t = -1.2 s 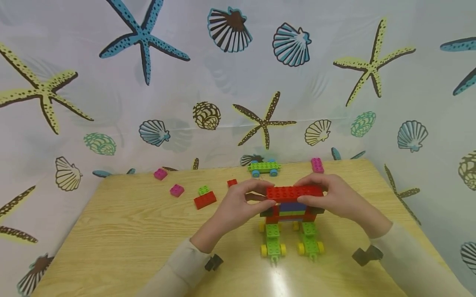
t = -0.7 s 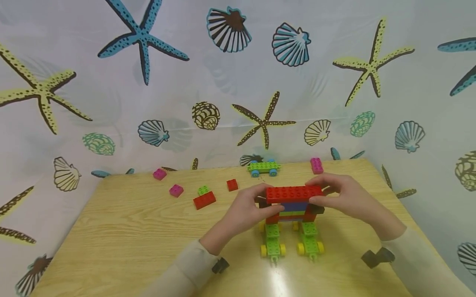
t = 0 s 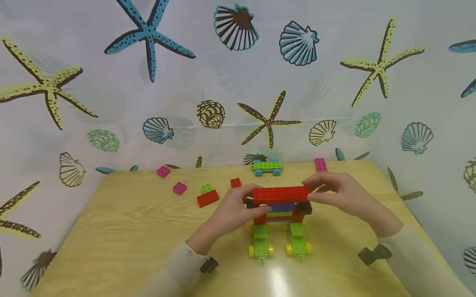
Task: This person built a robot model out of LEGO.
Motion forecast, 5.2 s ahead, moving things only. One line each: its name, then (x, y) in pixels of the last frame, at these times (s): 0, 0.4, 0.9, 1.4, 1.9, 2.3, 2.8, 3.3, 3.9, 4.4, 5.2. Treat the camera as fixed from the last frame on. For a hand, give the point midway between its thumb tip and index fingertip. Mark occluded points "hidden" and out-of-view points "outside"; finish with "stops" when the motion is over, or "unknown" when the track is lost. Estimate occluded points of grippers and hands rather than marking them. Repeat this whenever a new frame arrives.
multicolored LEGO robot on wheels: (280, 217) (234, 217) (185, 221) (169, 221) (168, 221) (172, 221) (196, 216) (226, 212) (257, 211) (263, 211) (264, 211)
red rectangular LEGO brick: (207, 198) (207, 198) (207, 198) (207, 198) (223, 200) (253, 210) (277, 204) (285, 181) (270, 174) (262, 179) (266, 182)
left hand: (255, 196) (212, 196) (165, 198) (149, 199) (149, 199) (153, 197) (176, 193) (205, 191) (235, 191) (242, 190) (242, 191)
right hand: (286, 186) (253, 182) (213, 187) (202, 188) (215, 193) (243, 203) (265, 198) (273, 177) (260, 171) (253, 177) (257, 179)

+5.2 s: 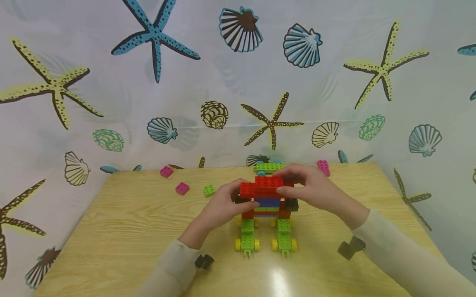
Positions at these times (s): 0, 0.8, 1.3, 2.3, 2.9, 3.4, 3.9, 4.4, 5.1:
right hand: (259, 180) (251, 179) (250, 179) (249, 181) (255, 181) stops

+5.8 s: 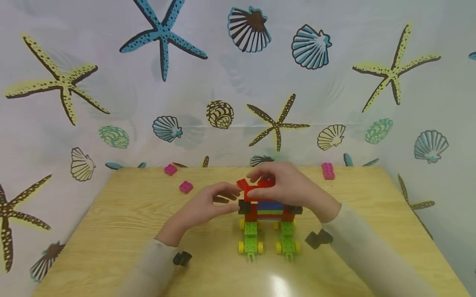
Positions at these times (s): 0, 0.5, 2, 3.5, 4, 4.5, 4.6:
pink square LEGO brick: (186, 187) (186, 187) (190, 181) (245, 187) stops
left hand: (228, 194) (185, 175) (185, 177) (231, 183) stops

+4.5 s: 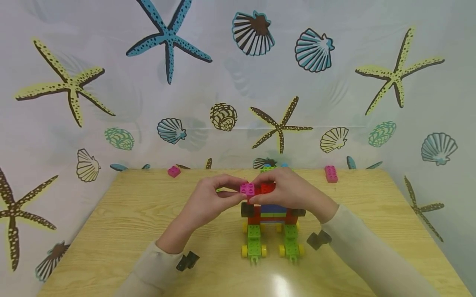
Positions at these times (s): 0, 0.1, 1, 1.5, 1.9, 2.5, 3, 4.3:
pink square LEGO brick: (174, 172) (174, 172) (174, 172) (175, 169) (174, 171) (175, 170) (175, 171) (233, 176)
left hand: (233, 185) (233, 186) (198, 173) (174, 170) (166, 167) (168, 168) (169, 172) (221, 176)

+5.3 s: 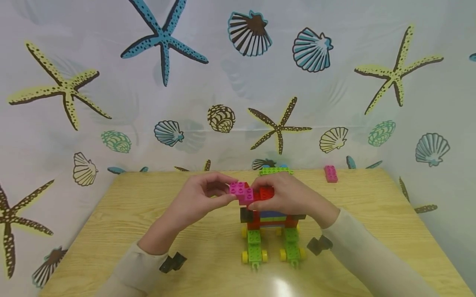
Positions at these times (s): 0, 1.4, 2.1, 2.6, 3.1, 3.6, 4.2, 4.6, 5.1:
multicolored LEGO robot on wheels: (272, 222) (273, 222) (274, 222) (273, 223) (273, 223) (262, 223) (246, 224) stops
pink square LEGO brick: (248, 197) (248, 198) (249, 198) (250, 198) (249, 198) hidden hidden hidden (211, 200)
pink square LEGO brick: (237, 190) (238, 191) (239, 192) (240, 193) (238, 192) (223, 193) (205, 193) stops
left hand: (224, 187) (225, 188) (234, 189) (237, 192) (240, 191) (253, 191) (255, 196) stops
right hand: (237, 197) (238, 197) (261, 192) (265, 194) (280, 194) (269, 194) (254, 195) (259, 194) (283, 180)

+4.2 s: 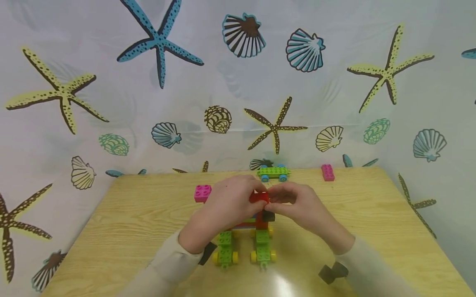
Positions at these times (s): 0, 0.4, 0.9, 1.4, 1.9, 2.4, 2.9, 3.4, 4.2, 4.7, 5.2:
pink square LEGO brick: (329, 177) (329, 177) (328, 175) (328, 174) (328, 174) (328, 174) (330, 181) (305, 181) (272, 192) (271, 195) (270, 196)
right hand: (252, 194) (256, 194) (280, 179) (306, 169) (307, 173) (308, 174) (307, 177) (285, 179) (257, 188) stops

